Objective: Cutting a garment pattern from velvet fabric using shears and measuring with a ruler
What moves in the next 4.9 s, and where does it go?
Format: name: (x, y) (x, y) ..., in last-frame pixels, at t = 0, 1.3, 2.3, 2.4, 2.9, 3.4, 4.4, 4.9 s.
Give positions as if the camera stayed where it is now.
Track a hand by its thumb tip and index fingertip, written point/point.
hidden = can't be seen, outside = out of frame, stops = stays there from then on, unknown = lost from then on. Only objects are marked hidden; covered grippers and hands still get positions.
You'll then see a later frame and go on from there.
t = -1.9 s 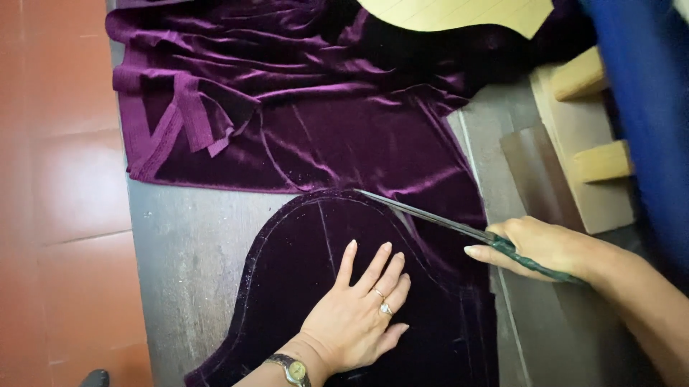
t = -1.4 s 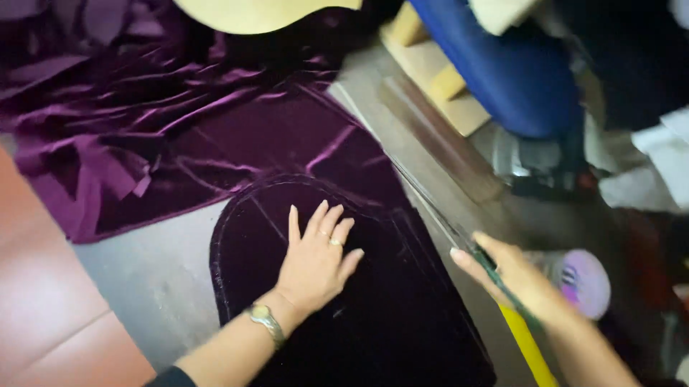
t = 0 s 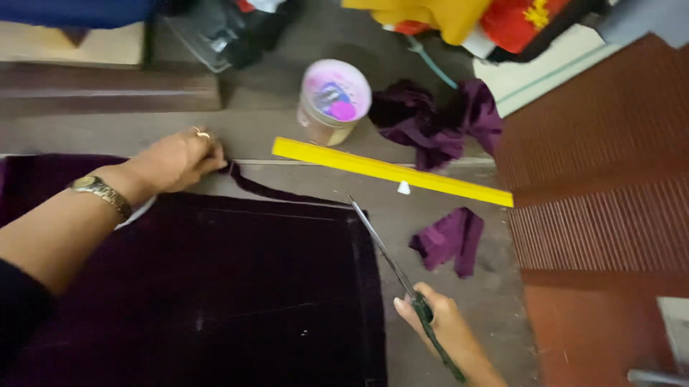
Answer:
green-handled shears: (411, 293) (445, 275) (465, 289) stops
yellow ruler: (393, 173) (393, 173) (393, 173) (393, 173) (402, 172) (405, 180) (338, 378) (355, 267)
white tailor's chalk: (404, 188) (404, 188) (407, 185) (407, 186) (474, 170) (497, 178) (466, 264) (436, 199)
large purple velvet fabric: (27, 177) outside hidden hidden outside stops
left hand: (226, 164)/(219, 164) outside (206, 255)/(186, 206) (206, 256)/(188, 205) (220, 263)/(186, 230) (270, 334)/(262, 307) (357, 375)/(347, 362) (390, 267)/(355, 262)
right hand: (397, 302)/(415, 316) (461, 307)/(461, 292) (401, 188)/(414, 186) (405, 190)/(416, 187) (474, 170)/(480, 173) (493, 183)/(499, 179) (466, 264)/(468, 268) (436, 201)/(438, 205)

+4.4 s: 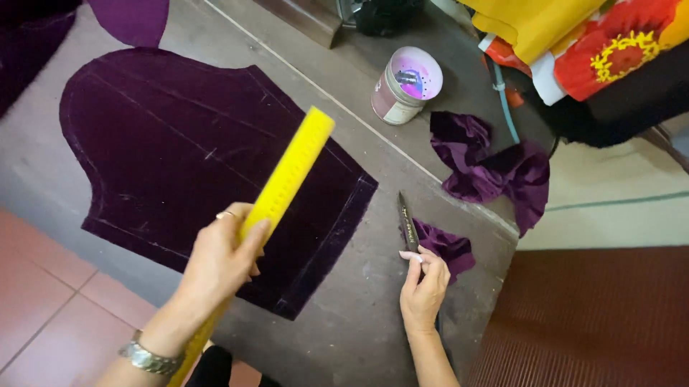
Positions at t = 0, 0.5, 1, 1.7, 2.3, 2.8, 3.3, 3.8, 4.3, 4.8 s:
yellow ruler: (250, 239) (338, 185) (358, 172) (358, 176) (356, 178) (357, 175) stops
white tailor's chalk: (417, 257) (422, 201) (386, 202) (382, 204) (379, 197) (370, 196) stops
left hand: (264, 223)/(264, 219) (352, 202)/(329, 182) (363, 185)/(351, 167) (361, 190)/(351, 170) (359, 189)/(350, 172) (364, 190)/(348, 168) (364, 184)/(349, 165) stops
right hand: (417, 258)/(417, 263) (427, 191)/(426, 196) (394, 179)/(393, 187) (390, 181)/(388, 188) (391, 182)/(389, 184) (381, 181)/(380, 182) stops

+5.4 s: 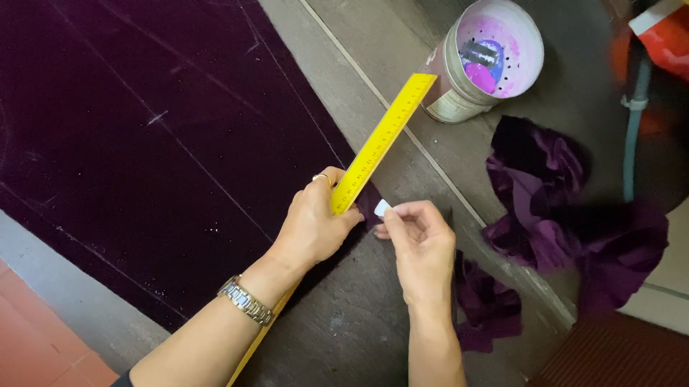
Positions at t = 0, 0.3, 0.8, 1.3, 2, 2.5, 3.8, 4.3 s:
yellow ruler: (339, 204) (333, 210) (286, 248) (290, 252) (288, 256) stops
left hand: (357, 215)/(354, 180) (361, 217)/(335, 184) (277, 257)/(284, 219) (280, 261)/(290, 225) (284, 264)/(290, 229) (285, 261)/(290, 239) (288, 262)/(282, 255) (289, 264)/(279, 262)
right hand: (390, 213)/(393, 213) (381, 214)/(385, 207) (385, 208)/(385, 202) (383, 204)/(384, 198) (383, 206)/(380, 196) (377, 200)/(381, 193) (363, 218)/(364, 213) (346, 239)/(345, 232)

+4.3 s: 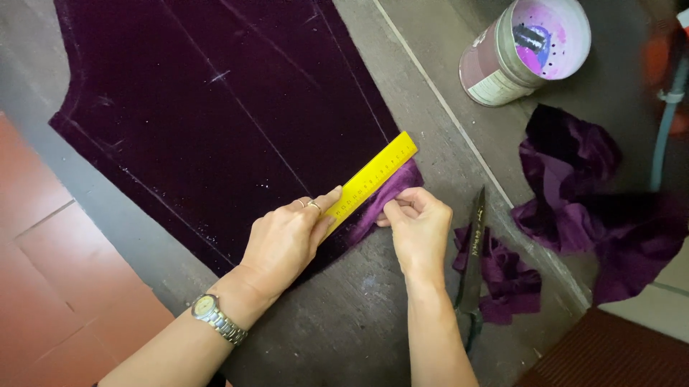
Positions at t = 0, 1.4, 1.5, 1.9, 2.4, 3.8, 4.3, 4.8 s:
yellow ruler: (333, 215) (274, 262) (274, 261) (273, 261) (271, 262) (231, 285) (234, 284) (224, 285)
left hand: (335, 219)/(324, 218) (256, 274)/(270, 243) (256, 274)/(270, 243) (262, 273)/(272, 242) (261, 270)/(268, 251) (211, 295)/(230, 269) (217, 294)/(229, 276) (205, 294)/(222, 274)
right hand: (385, 204)/(384, 197) (372, 222)/(373, 219) (372, 222)/(372, 219) (369, 221)/(368, 218) (335, 243)/(335, 238) (334, 252)/(335, 243) (312, 260)/(312, 251) (281, 293)/(283, 284)

